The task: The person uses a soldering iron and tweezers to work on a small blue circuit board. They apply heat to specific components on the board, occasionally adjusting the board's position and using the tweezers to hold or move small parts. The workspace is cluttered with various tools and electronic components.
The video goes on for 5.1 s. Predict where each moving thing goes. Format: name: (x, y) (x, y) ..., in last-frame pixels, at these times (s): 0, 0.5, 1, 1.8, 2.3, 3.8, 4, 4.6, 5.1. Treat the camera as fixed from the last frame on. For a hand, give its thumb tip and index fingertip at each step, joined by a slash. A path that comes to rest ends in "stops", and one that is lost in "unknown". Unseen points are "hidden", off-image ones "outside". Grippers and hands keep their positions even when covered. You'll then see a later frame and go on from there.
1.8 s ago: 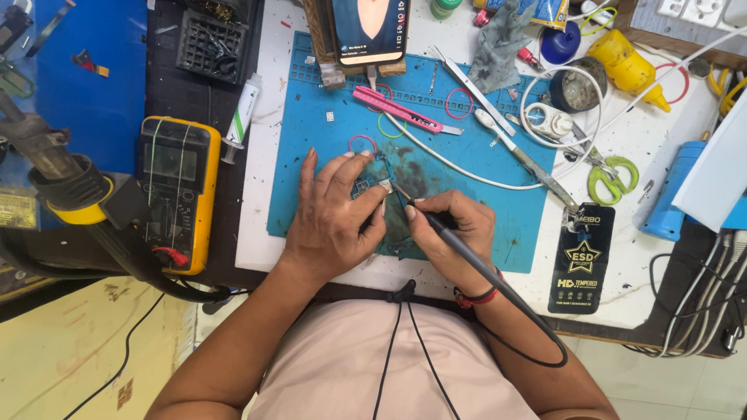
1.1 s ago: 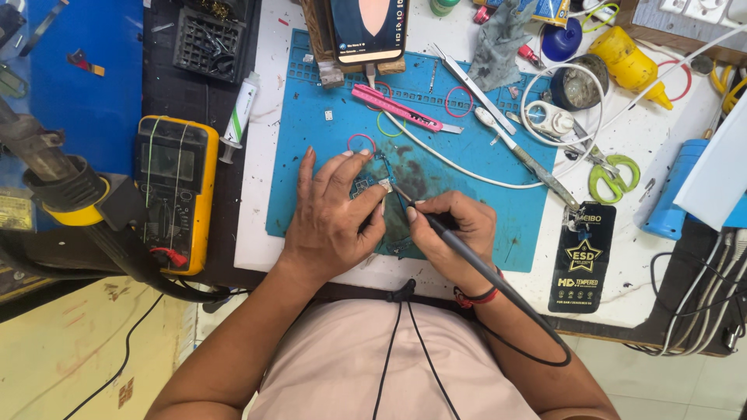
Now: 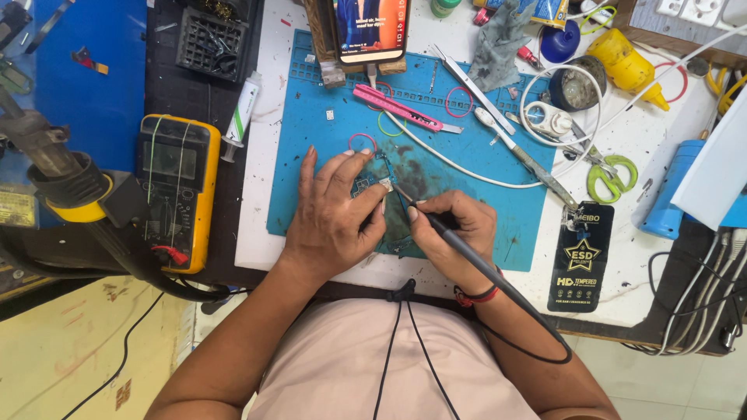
dark grey soldering iron: (460, 246) (460, 247) (461, 248) (460, 248) (461, 247) (453, 260) stops

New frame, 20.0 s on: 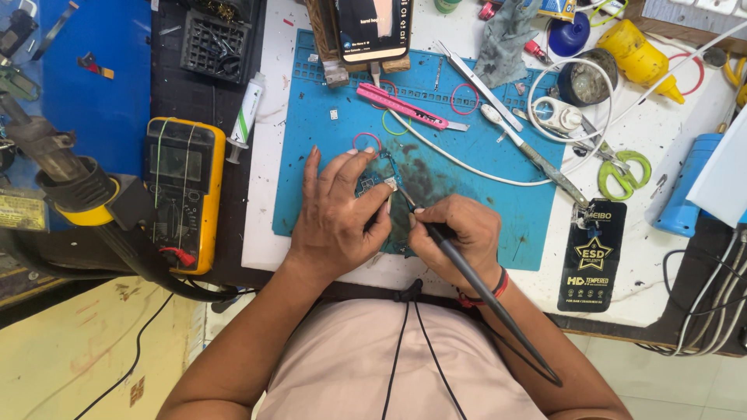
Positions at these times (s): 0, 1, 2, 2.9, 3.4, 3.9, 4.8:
dark grey soldering iron: (458, 260) (456, 259) (485, 254) (466, 211) stops
metal tweezers: (483, 91) (483, 91) (483, 91) (483, 91) (483, 91) (476, 78) (710, 151)
right hand: (416, 222)/(424, 217) (415, 218)/(424, 214) (442, 204)/(450, 209) (529, 180)/(533, 166) (632, 141)/(635, 139) (488, 86)/(492, 75) (691, 111)/(694, 86)

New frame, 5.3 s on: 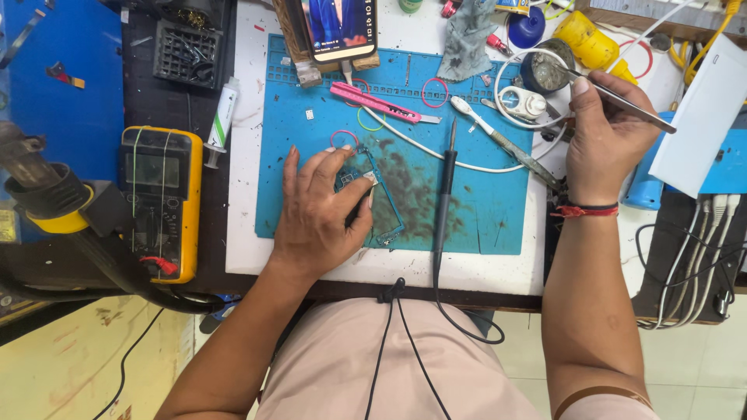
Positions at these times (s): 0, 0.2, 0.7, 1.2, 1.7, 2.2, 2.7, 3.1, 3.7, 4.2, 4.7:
dark grey soldering iron: (445, 199) (445, 199) (445, 199) (445, 199) (445, 199) (445, 199) (445, 199) (445, 199) (442, 205) (485, 195) (494, 210)
metal tweezers: (619, 100) (613, 103) (627, 107) (504, 173) (428, 217) (423, 220) (426, 223) (420, 226) (378, 220) (324, 203) (307, 183)
left hand: (367, 202)/(368, 182) (367, 202)/(368, 182) (366, 202)/(368, 182) (366, 203)/(367, 183) (365, 204)/(365, 181) (366, 204)/(365, 183) (366, 205)/(365, 184) (372, 212)/(376, 188) (352, 203)/(358, 199) (338, 194)/(329, 187) (348, 187)/(340, 176)
right hand: (580, 84)/(595, 76) (575, 86)/(589, 78) (596, 87)/(602, 79) (478, 175)/(480, 162) (402, 207)/(402, 192) (402, 210)/(397, 198) (404, 213)/(398, 200) (398, 216)/(407, 209) (425, 203)/(457, 185) (498, 192)/(489, 172) (477, 194)/(484, 175)

